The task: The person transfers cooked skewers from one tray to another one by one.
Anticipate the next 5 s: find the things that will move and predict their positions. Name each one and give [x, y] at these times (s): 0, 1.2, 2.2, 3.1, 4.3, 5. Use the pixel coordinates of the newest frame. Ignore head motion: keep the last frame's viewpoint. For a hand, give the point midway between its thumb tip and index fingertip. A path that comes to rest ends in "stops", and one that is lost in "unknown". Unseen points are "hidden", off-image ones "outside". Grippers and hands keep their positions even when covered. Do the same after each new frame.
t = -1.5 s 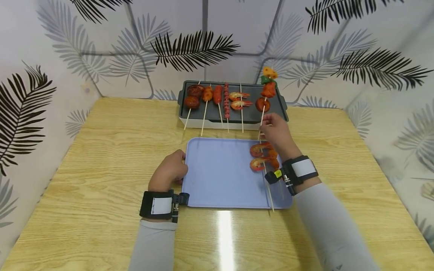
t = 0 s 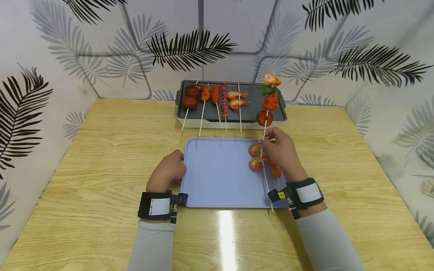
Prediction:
mixed vegetable and mushroom skewer: [270, 102] [270, 116] [261, 138] [255, 150] [249, 159] [248, 159]
right hand: [261, 138] [258, 150] [258, 172] [255, 181] [251, 187] [250, 180]

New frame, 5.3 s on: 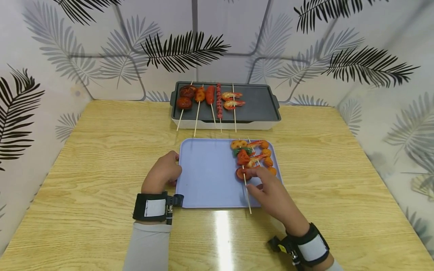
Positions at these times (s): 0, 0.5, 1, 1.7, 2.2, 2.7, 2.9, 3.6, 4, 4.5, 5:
right hand: [245, 176] [249, 168] [252, 157] [250, 134] [245, 129] [241, 125] [239, 122] [235, 124] stops

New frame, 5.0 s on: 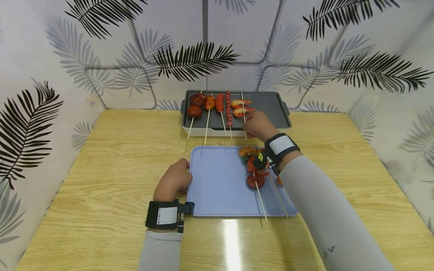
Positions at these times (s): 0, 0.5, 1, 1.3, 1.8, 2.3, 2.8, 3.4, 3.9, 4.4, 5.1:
skewer with two shrimp: [243, 111] [246, 105] [247, 103] [247, 101] [248, 108] [251, 109] [253, 120] [250, 140] [252, 149] [252, 159] [250, 165]
right hand: [245, 128] [244, 127] [243, 126] [243, 126] [245, 132] [247, 135] [250, 145] [250, 165] [252, 172] [253, 180] [253, 183]

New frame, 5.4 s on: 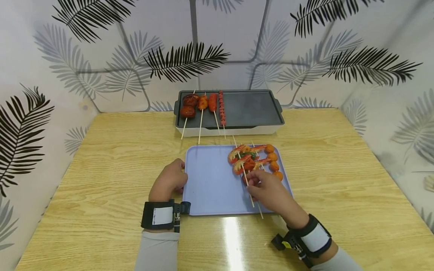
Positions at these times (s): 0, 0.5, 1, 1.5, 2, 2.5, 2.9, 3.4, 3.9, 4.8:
skewer with two shrimp: [241, 164] [236, 167] [229, 168] stops
left hand: [188, 168] [188, 169] [188, 168] [188, 169] [188, 169] [188, 168] [188, 168] [188, 167] [196, 158] [225, 133]
right hand: [245, 181] [242, 186] [239, 188] [239, 186] [255, 167] [280, 161] stops

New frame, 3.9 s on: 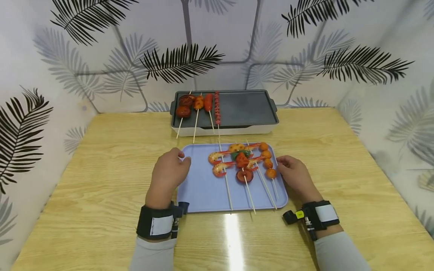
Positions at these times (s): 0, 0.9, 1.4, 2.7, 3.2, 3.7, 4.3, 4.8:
thin skewer of small red meat pieces: [218, 110] [218, 110] [217, 108] [221, 107] [220, 99] [218, 95] [211, 92] [209, 88]
left hand: [190, 157] [219, 133] [222, 128] [216, 132] [215, 132] [215, 128] stops

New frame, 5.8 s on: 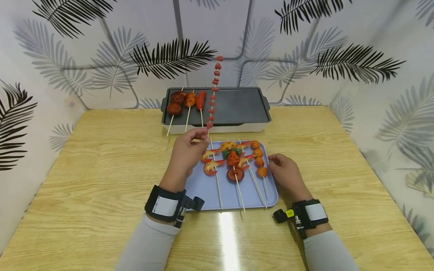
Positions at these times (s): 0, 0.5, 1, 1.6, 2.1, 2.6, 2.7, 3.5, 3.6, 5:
thin skewer of small red meat pieces: [214, 94] [206, 109] [201, 133] [200, 152] [203, 158] [203, 165] stops
left hand: [210, 136] [204, 148] [202, 169] [199, 184] [201, 190] [202, 194] [203, 194] [203, 199] [204, 198] [207, 156]

